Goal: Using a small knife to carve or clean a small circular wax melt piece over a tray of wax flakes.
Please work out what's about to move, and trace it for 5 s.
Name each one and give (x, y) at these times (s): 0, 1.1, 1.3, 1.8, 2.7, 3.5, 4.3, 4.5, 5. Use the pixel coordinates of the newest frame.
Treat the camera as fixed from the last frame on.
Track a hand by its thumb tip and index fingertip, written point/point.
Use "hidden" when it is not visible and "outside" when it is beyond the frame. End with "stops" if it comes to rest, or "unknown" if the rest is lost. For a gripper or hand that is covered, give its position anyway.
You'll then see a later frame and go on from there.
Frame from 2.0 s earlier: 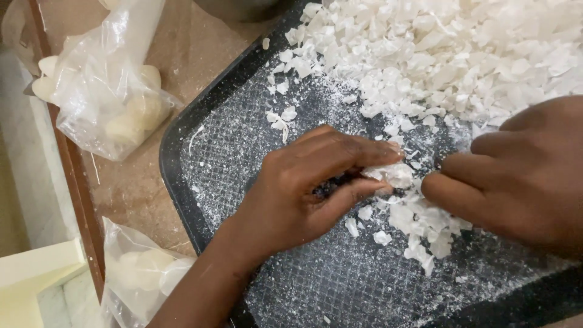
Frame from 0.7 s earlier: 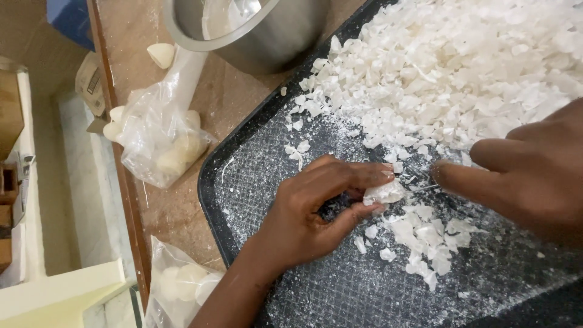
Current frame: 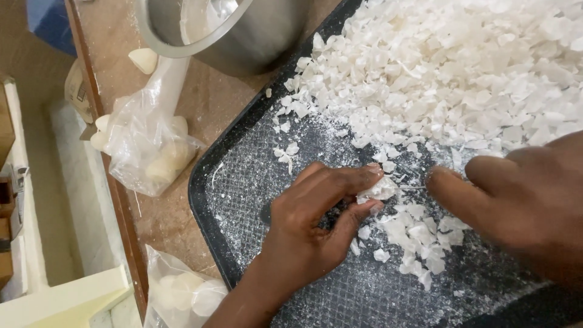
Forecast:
small white wax piece: (378, 190) (373, 193) (372, 195) (364, 194) (378, 203) stops
small metal knife: hidden (408, 187) (412, 187) (431, 188) (425, 193) (426, 194) (413, 194) stops
left hand: (375, 203)/(375, 180) (363, 203)/(370, 185) (367, 211)/(373, 184) (358, 204)/(371, 178) (376, 217)/(379, 198) (370, 216)/(382, 186) (368, 215)/(378, 183) (369, 215)/(381, 185) (369, 219)/(380, 187)
right hand: (466, 216)/(439, 180) (453, 210)/(423, 183) (461, 199)/(429, 174) (472, 207)/(455, 186) (459, 206)/(452, 185) (464, 210)/(454, 190) (457, 215)/(431, 183) (453, 213)/(437, 184) (450, 212)/(430, 183)

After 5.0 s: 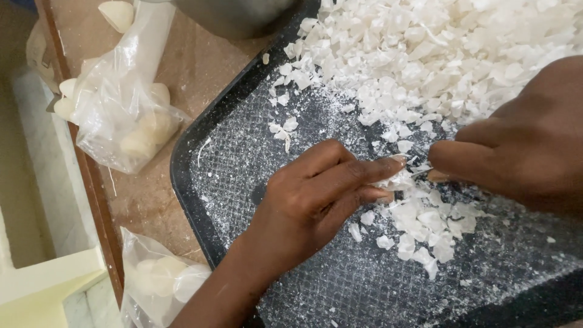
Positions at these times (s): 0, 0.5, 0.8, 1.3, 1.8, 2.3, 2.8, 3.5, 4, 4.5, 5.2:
small white wax piece: (395, 181) (398, 185) (395, 183) (394, 187) (396, 188) (396, 188) (400, 189) (375, 159) (378, 172) (380, 172) (366, 175)
small metal knife: (423, 173) (432, 174) (423, 199) (442, 181) (440, 185) (442, 184) (446, 195) hidden hidden (423, 147) (425, 154)
left hand: (382, 199)/(399, 163) (387, 201)/(407, 166) (384, 200)/(399, 166) (391, 207)/(405, 172) (394, 214)/(403, 173) (393, 212)/(407, 171) (394, 208)/(403, 174) (371, 174)/(371, 152) (376, 190)/(379, 155) (380, 200)/(385, 149) (371, 199)/(379, 159)
right hand: (461, 194)/(439, 164) (474, 174)/(456, 155) (472, 190)/(444, 177) (475, 187)/(473, 173) (464, 202)/(462, 181) (470, 198)/(463, 175) (477, 207)/(481, 186) (477, 161)/(421, 143) (478, 161)/(395, 156) (482, 166)/(437, 133) (453, 184)/(450, 161)

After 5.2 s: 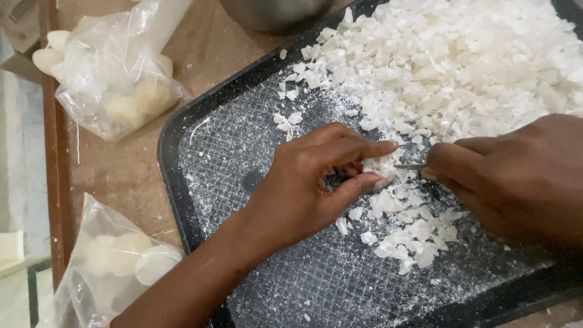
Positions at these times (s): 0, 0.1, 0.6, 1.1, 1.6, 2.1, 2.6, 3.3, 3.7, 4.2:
small metal knife: (413, 167) (413, 167) (409, 168) (411, 173) (416, 186) (419, 164) (416, 169) (416, 175) (412, 173) (408, 175)
right hand: (434, 192)/(430, 176) (440, 192)/(439, 176) (427, 192)/(424, 179) (437, 198)/(426, 182) (452, 214)/(443, 190) (435, 188)/(442, 176) (434, 193)/(440, 184) (432, 199)/(438, 190) (426, 203)/(440, 192) (424, 207)/(417, 181)

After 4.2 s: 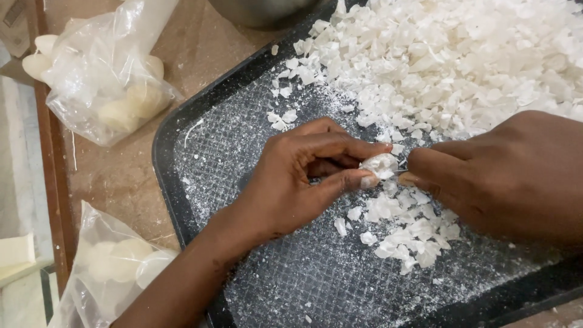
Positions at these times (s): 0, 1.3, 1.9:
small metal knife: (402, 171) (418, 163) (411, 162)
right hand: (418, 204)/(411, 177) (434, 183)/(442, 177) (432, 180)/(453, 186)

